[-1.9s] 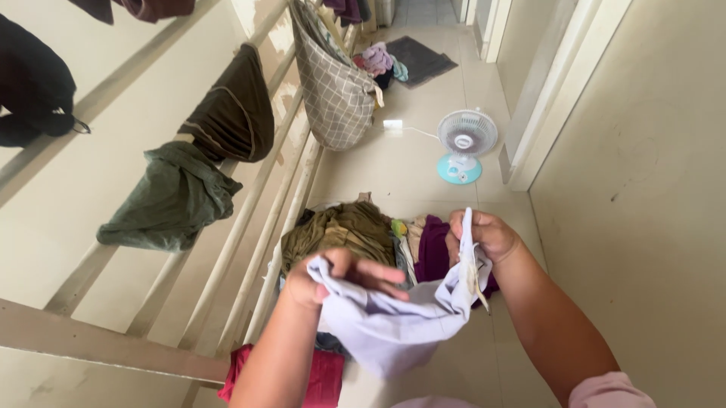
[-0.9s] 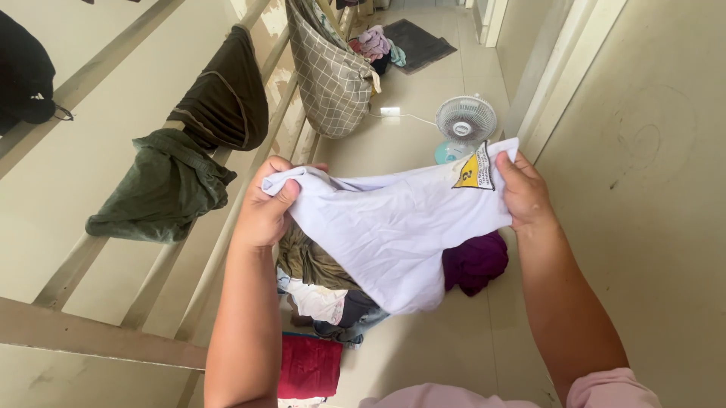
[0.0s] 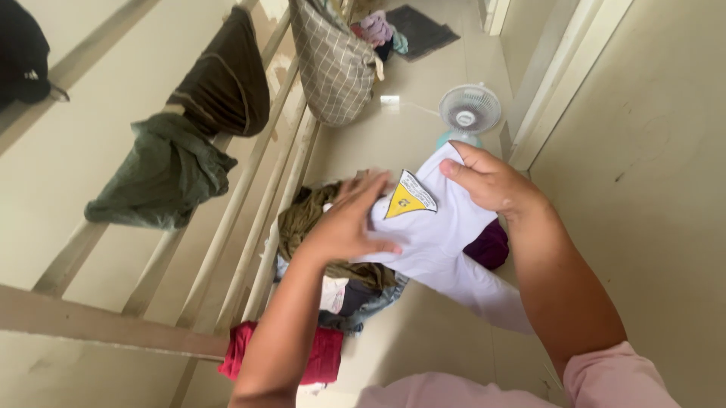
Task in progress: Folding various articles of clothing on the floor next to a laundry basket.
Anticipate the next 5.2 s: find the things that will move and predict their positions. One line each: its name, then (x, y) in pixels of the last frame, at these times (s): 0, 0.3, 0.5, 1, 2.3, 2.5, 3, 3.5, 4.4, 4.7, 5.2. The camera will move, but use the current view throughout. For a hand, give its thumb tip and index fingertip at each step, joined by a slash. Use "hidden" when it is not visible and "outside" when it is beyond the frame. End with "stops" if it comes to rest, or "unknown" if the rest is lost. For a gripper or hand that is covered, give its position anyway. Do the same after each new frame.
white shirt with yellow patch: (437, 232) (431, 243) (416, 236) (387, 228) (381, 242) (384, 245) (387, 261) (404, 257) (398, 237) (401, 224) (412, 215)
left hand: (398, 252)/(389, 174) (403, 233)/(402, 220) (407, 223)/(408, 208) (409, 192)/(402, 183) (356, 218)/(352, 196) (357, 219)/(351, 204) (390, 218)/(397, 187) (348, 236)/(363, 240) (367, 219)/(361, 188) (371, 211)/(362, 176) (385, 201)/(380, 168)
right hand: (444, 165)/(427, 160) (442, 167)/(424, 162) (447, 157)/(430, 156) (466, 194)/(440, 185) (413, 228)/(410, 213) (417, 231)/(417, 220) (383, 229)/(387, 220) (414, 218)/(403, 205) (427, 211)/(411, 192) (431, 204)/(419, 186) (445, 197)/(433, 181)

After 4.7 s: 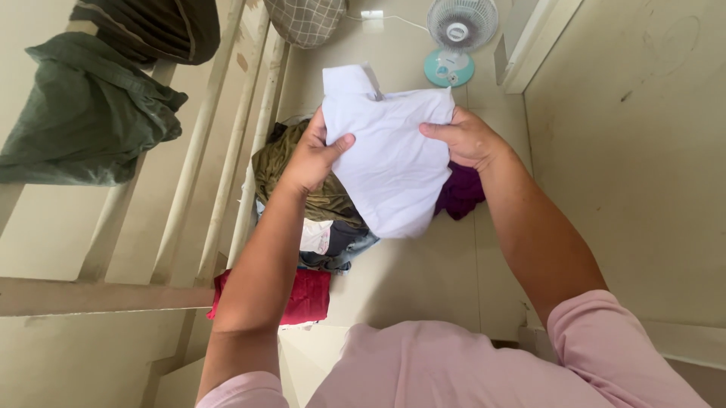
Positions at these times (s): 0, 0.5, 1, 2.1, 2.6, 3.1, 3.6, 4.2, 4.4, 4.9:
white shirt with yellow patch: (388, 153) (400, 143) (416, 137) (400, 267) (400, 260) (404, 248) (403, 245) (395, 249) (396, 259) (397, 265)
left hand: (354, 138)/(344, 97) (371, 127)/(364, 87) (395, 106)/(386, 68) (376, 333)/(379, 322) (377, 322)/(377, 313) (386, 267)/(384, 258) (379, 227)/(380, 224) (383, 272)/(360, 270) (377, 288)/(368, 297) (394, 302)/(393, 285)
right hand: (422, 130)/(409, 109) (438, 121)/(425, 103) (448, 99)/(442, 83) (429, 317)/(421, 314) (426, 311)/(422, 306) (428, 274)/(422, 266) (426, 243)/(423, 233) (415, 273)/(441, 261) (418, 285)/(426, 285) (421, 293)/(437, 273)

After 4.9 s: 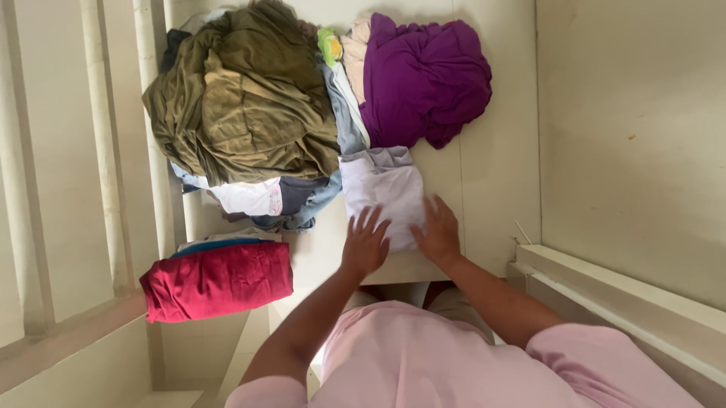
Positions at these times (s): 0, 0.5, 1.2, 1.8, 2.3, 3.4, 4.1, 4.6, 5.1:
white shirt with yellow patch: (382, 195) (378, 184) (378, 179) (379, 182) (382, 203) (377, 180) (375, 168) stops
left hand: (383, 241)/(380, 220) (381, 213)/(376, 163) (377, 239)/(373, 192) (368, 254)/(370, 232) (362, 249)/(363, 243) (349, 175)/(348, 172) (386, 195)/(374, 168) stops
right hand: (414, 226)/(433, 199) (384, 215)/(389, 177) (388, 223)/(394, 179) (408, 250)/(397, 215) (418, 230)/(418, 227) (385, 187)/(389, 160) stops

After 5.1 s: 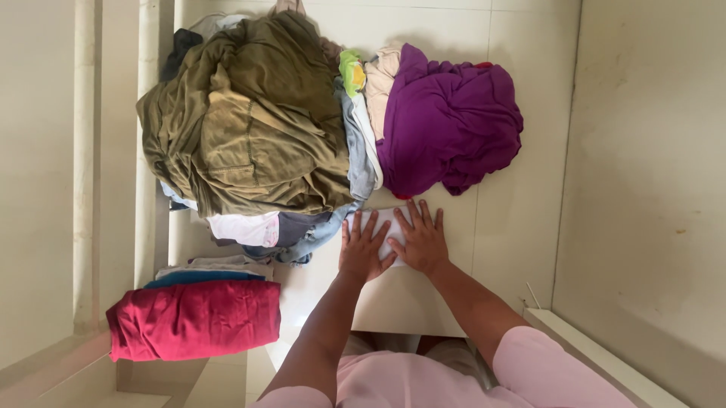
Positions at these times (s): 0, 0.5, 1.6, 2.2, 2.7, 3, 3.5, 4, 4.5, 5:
white shirt with yellow patch: (387, 232) (388, 241) (182, 385) (188, 363) (195, 347) (193, 349) (192, 320) stops
left hand: (394, 254)/(387, 221) (373, 252)/(333, 237) (137, 396)/(118, 377) (187, 353)/(144, 349) (195, 336)/(156, 332) (192, 333)/(151, 328) (275, 291)/(231, 268) (370, 259)/(349, 229) (381, 249)/(358, 220) (381, 249)/(360, 222)
right hand: (390, 240)/(398, 210) (396, 248)/(438, 220) (229, 391)/(217, 356) (244, 345)/(247, 334) (247, 331)/(256, 321) (249, 334)/(260, 316) (344, 249)/(355, 224) (390, 249)/(409, 208) (395, 242)/(415, 204) (399, 243)/(416, 206)

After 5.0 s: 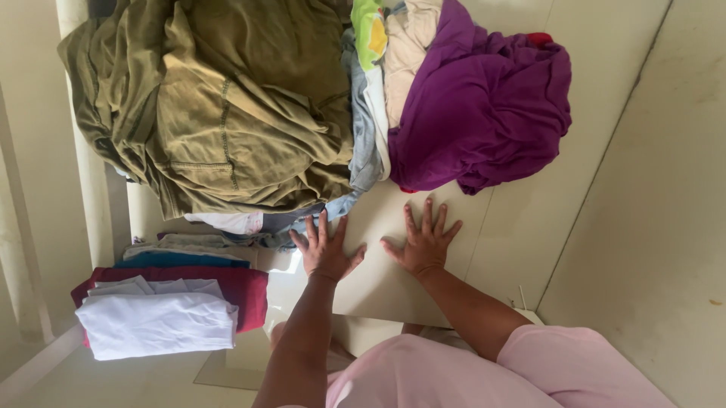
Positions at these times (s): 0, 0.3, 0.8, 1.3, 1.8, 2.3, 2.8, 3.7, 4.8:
white and lime green garment: (370, 48) (370, 48) (370, 48) (370, 48) (370, 48) (339, 54) (338, 136) (343, 159) (354, 181)
left hand: (364, 250)/(343, 217) (365, 253)/(342, 221) (356, 268)/(334, 233) (353, 252)/(325, 222) (352, 245)/(322, 217) (348, 222)/(322, 194) (343, 216)/(315, 188) (344, 229)/(332, 205) (344, 247)/(336, 227)
right hand: (384, 244)/(407, 206) (383, 244)/(405, 207) (378, 259)/(398, 224) (377, 239)/(393, 200) (338, 210)/(349, 176) (346, 168)/(352, 156) (352, 257)/(355, 254) (351, 284)/(360, 283) (355, 295)/(353, 291)

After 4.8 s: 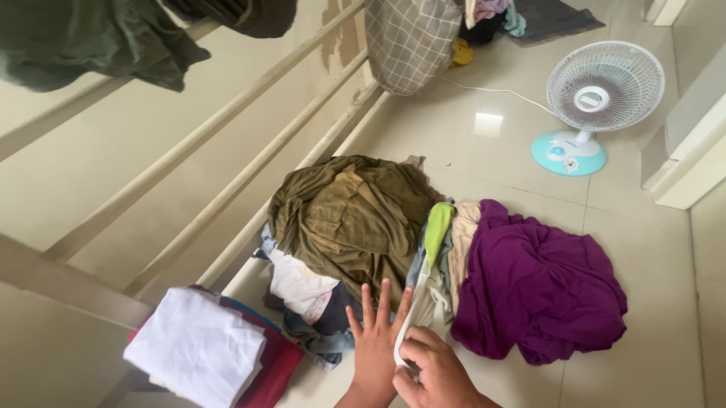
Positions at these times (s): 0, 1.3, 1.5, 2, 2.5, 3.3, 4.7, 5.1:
purple garment: (539, 283) (539, 283) (539, 283) (539, 283) (539, 283) (515, 355) outside outside
beige garment: (463, 238) (463, 238) (463, 238) (463, 238) (422, 338) (385, 406) (411, 395) (411, 395)
white and lime green garment: (431, 261) (374, 384) (378, 362) (386, 348) (388, 347) (382, 338) stops
left hand: (405, 335)/(409, 288) outside/(354, 402) outside/(372, 397) outside/(426, 374) outside/(398, 365) outside outside outside
right hand: (403, 371)/(403, 362) outside outside (432, 388)/(419, 342) (416, 377)/(413, 372) outside/(433, 371) outside outside/(384, 374)

